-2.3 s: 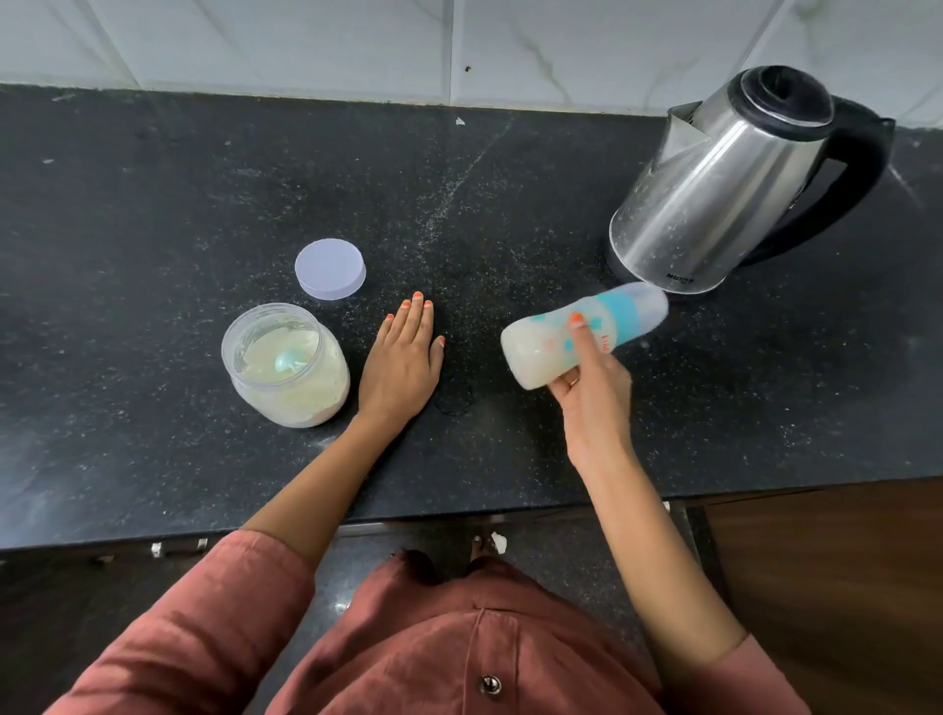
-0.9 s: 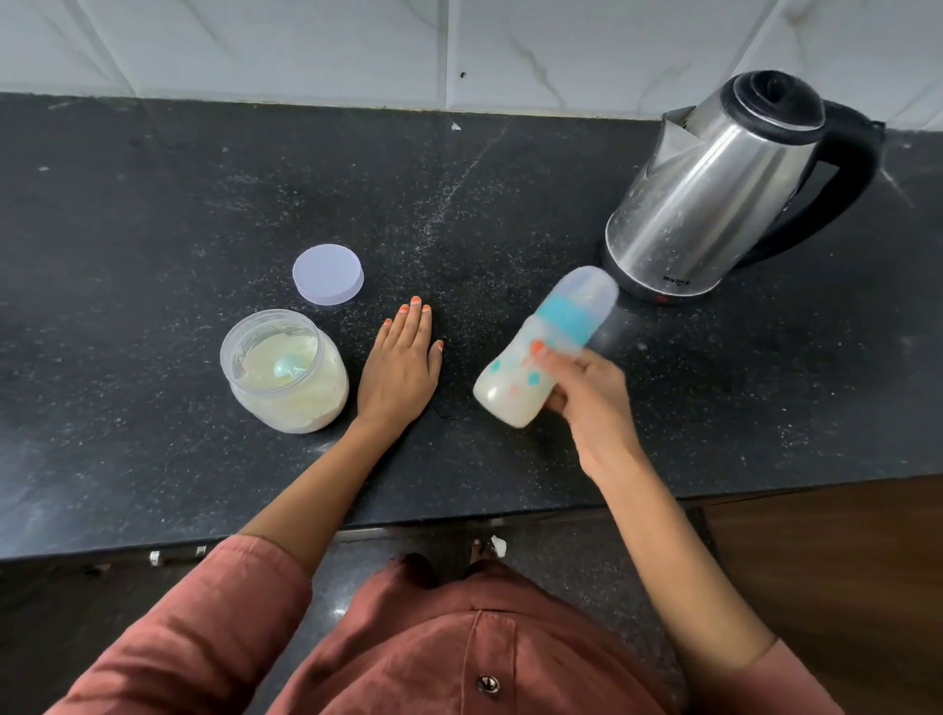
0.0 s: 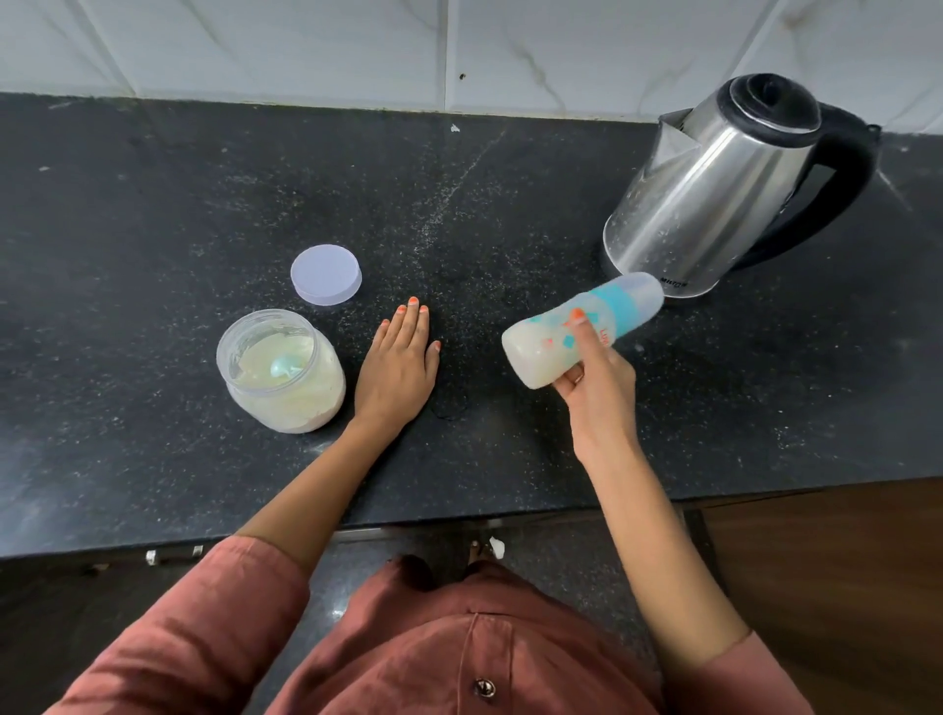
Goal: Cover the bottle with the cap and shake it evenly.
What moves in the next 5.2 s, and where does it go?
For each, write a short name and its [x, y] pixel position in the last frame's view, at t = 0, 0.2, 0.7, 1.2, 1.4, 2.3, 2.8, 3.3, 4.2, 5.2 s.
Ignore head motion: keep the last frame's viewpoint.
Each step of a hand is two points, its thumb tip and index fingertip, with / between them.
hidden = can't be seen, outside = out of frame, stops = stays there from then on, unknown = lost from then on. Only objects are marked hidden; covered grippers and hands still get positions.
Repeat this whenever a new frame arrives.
baby bottle with blue collar and clear cap: [582, 329] [516, 371] [571, 335] [581, 332] [521, 366] [570, 334] [578, 335] [521, 359] [529, 360] [546, 345]
right hand: [568, 320]/[573, 314] [502, 373]/[507, 358] [560, 328]/[565, 318] [565, 323]/[575, 314] [503, 372]/[512, 353] [559, 326]/[562, 319] [565, 327]/[568, 318] [507, 356]/[510, 345] [515, 360]/[521, 346] [533, 341]/[536, 330]

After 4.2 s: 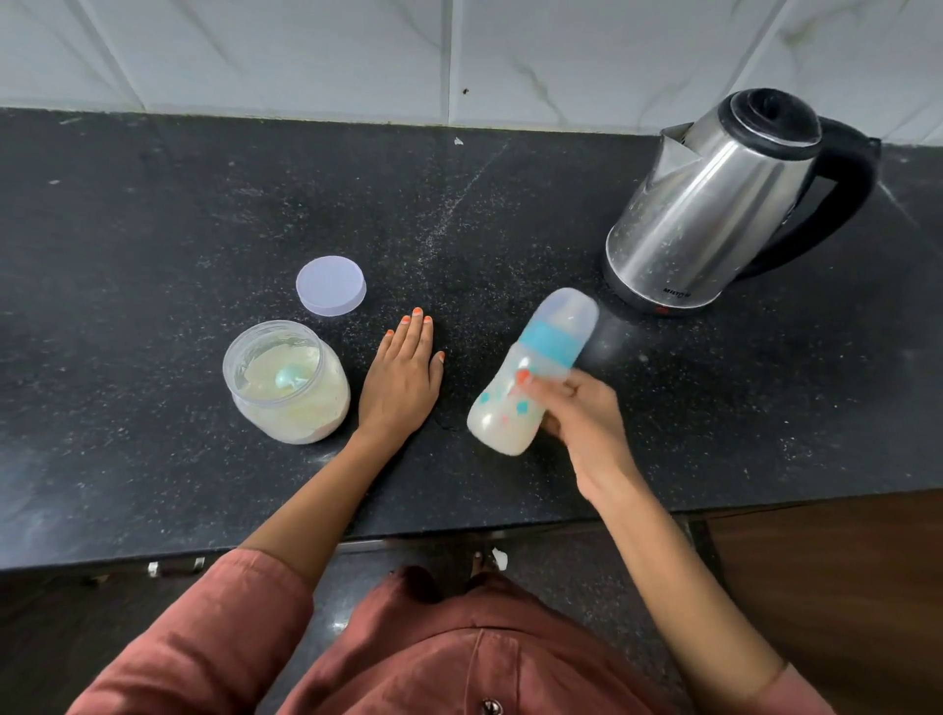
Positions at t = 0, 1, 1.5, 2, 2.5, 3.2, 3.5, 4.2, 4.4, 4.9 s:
baby bottle with blue collar and clear cap: [533, 372] [551, 356] [520, 387] [543, 371] [587, 353] [543, 371] [510, 396] [550, 366] [548, 368] [590, 346]
right hand: [520, 371]/[526, 358] [538, 352]/[540, 341] [509, 391]/[511, 376] [532, 368]/[534, 358] [572, 345]/[577, 336] [527, 370]/[530, 356] [494, 404]/[499, 384] [533, 365]/[538, 350] [533, 368]/[537, 353] [570, 342]/[578, 331]

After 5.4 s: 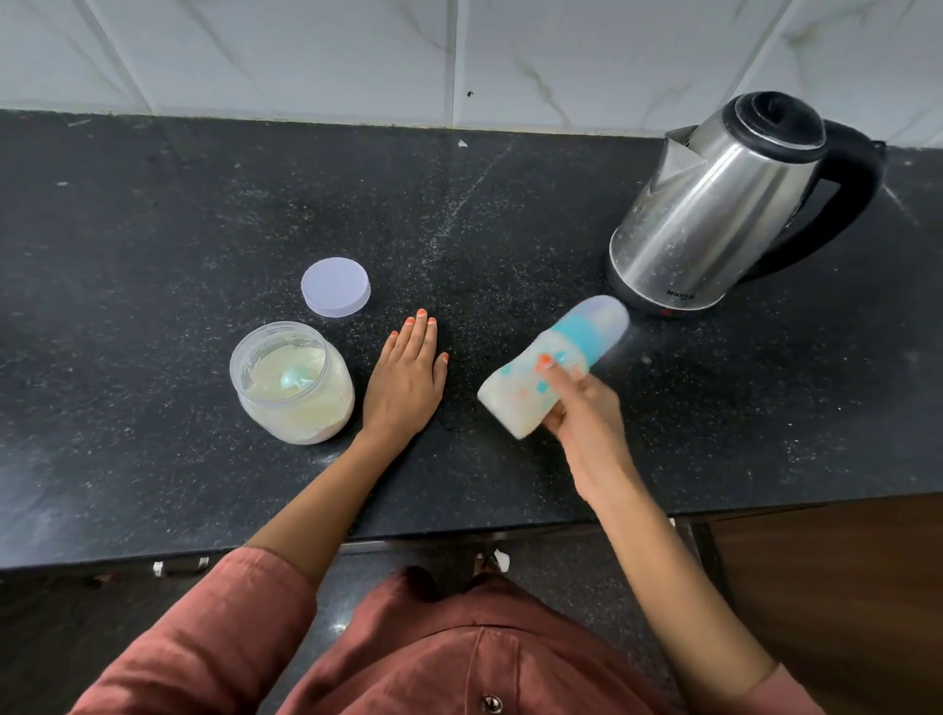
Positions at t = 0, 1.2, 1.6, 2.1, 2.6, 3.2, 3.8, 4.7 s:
baby bottle with blue collar and clear cap: [553, 364] [586, 364] [637, 369] [640, 346] [593, 360] [575, 360] [548, 371] [538, 384]
right hand: [540, 361]/[543, 349] [598, 345]/[586, 341] [675, 340]/[605, 340] [618, 345]/[627, 329] [577, 353]/[583, 343] [563, 359]/[567, 345] [530, 374]/[535, 360] [524, 390]/[530, 369]

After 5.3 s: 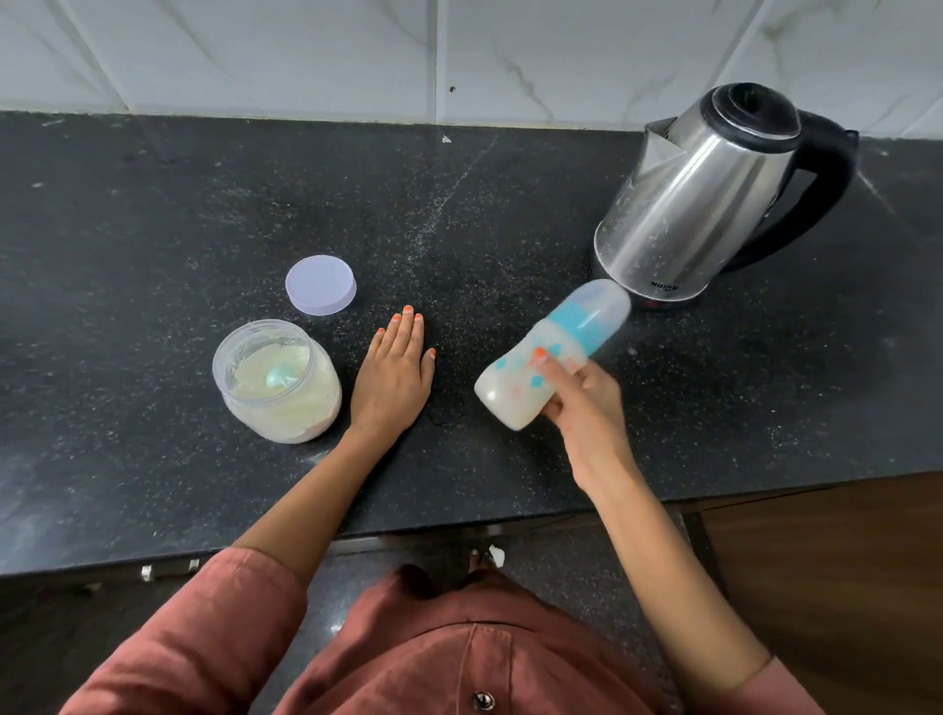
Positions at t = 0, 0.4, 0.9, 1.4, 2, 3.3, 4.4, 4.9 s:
baby bottle with blue collar and clear cap: [553, 354] [543, 357] [512, 386] [568, 344] [513, 379] [556, 355] [499, 395] [566, 350]
right hand: [534, 355]/[540, 339] [527, 358]/[531, 342] [493, 398]/[499, 375] [554, 342]/[561, 328] [494, 391]/[502, 368] [538, 358]/[546, 340] [481, 409]/[487, 383] [551, 347]/[560, 333]

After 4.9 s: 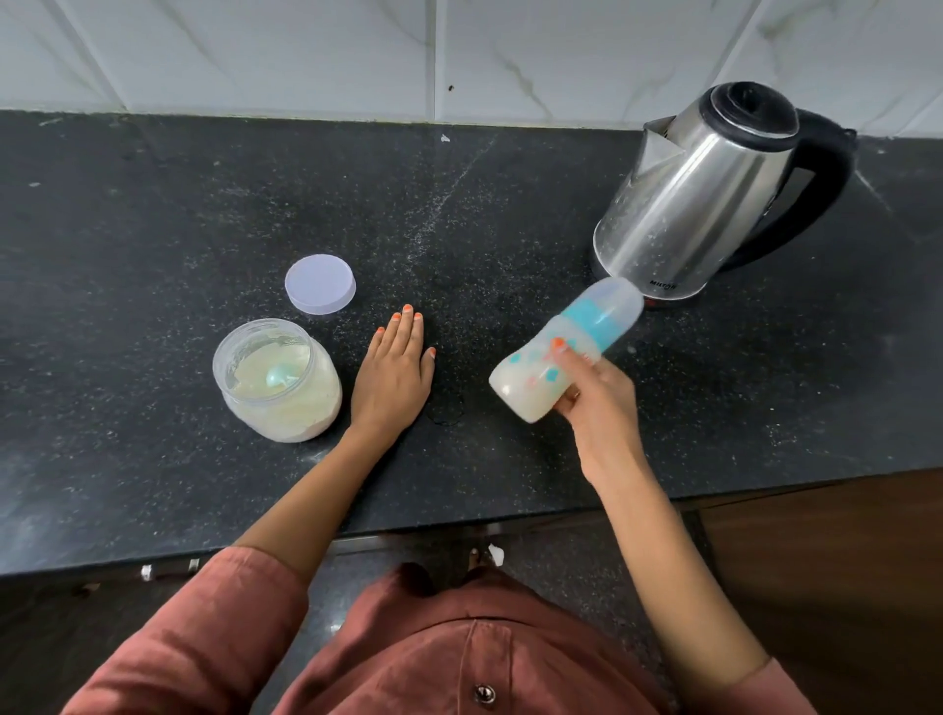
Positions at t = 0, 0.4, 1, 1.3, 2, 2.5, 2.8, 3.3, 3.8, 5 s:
baby bottle with blue collar and clear cap: [566, 348] [560, 348] [510, 384] [551, 356] [571, 344] [540, 362] [561, 347] [552, 354] [511, 382] [530, 220]
right hand: [552, 345]/[560, 331] [543, 348]/[549, 332] [488, 400]/[496, 374] [529, 358]/[536, 339] [551, 345]/[560, 327] [518, 366]/[525, 346] [538, 346]/[544, 330] [533, 351]/[542, 335] [490, 393]/[499, 368] [508, 245]/[529, 217]

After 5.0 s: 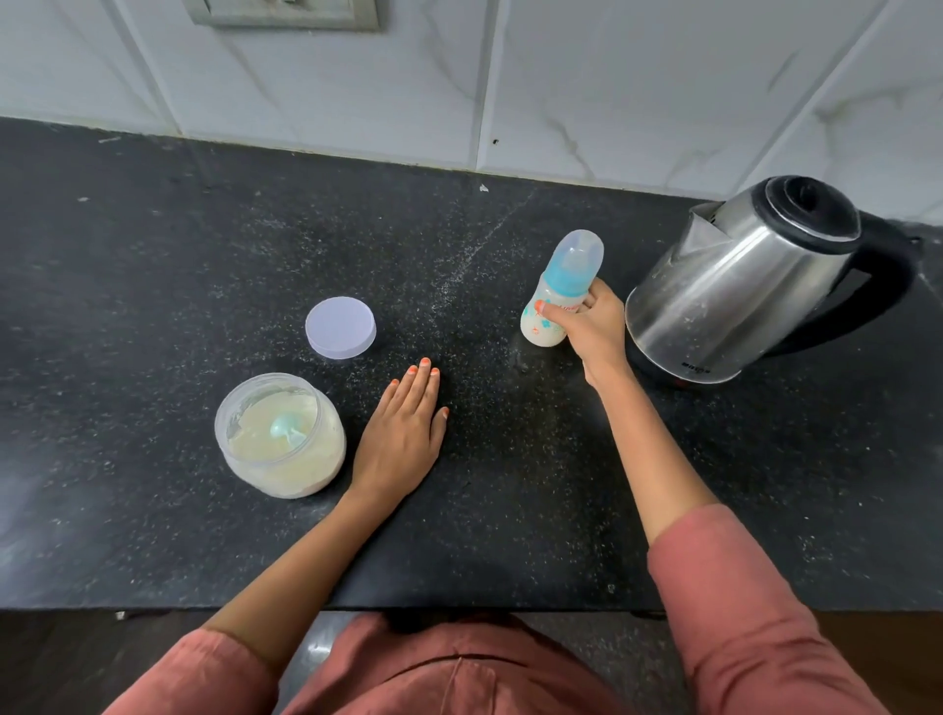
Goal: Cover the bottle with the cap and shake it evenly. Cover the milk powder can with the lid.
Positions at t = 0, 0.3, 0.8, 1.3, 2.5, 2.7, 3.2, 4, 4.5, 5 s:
baby bottle with blue collar and clear cap: [561, 290] [551, 285] [544, 289] stops
round lavender lid: [340, 326] [340, 326] [340, 326] [340, 326] [335, 324] [337, 326] [329, 322] [268, 414] [271, 416] [269, 422]
left hand: [446, 408]/[430, 367] [443, 408]/[429, 377] [445, 407]/[431, 370] [439, 405]/[430, 359] [272, 478]/[227, 341] [294, 489]/[269, 360] [295, 475]/[277, 375] [298, 484]/[278, 376] [294, 484]/[271, 379] [292, 488]/[265, 382]
right hand: [536, 310]/[560, 283] [527, 307]/[552, 276] [520, 320]/[550, 281] [528, 360]/[553, 327] [310, 356]/[336, 287] [314, 354]/[328, 290] [295, 348]/[311, 280] [254, 470]/[207, 375] [267, 456]/[290, 377] [217, 460]/[243, 366]

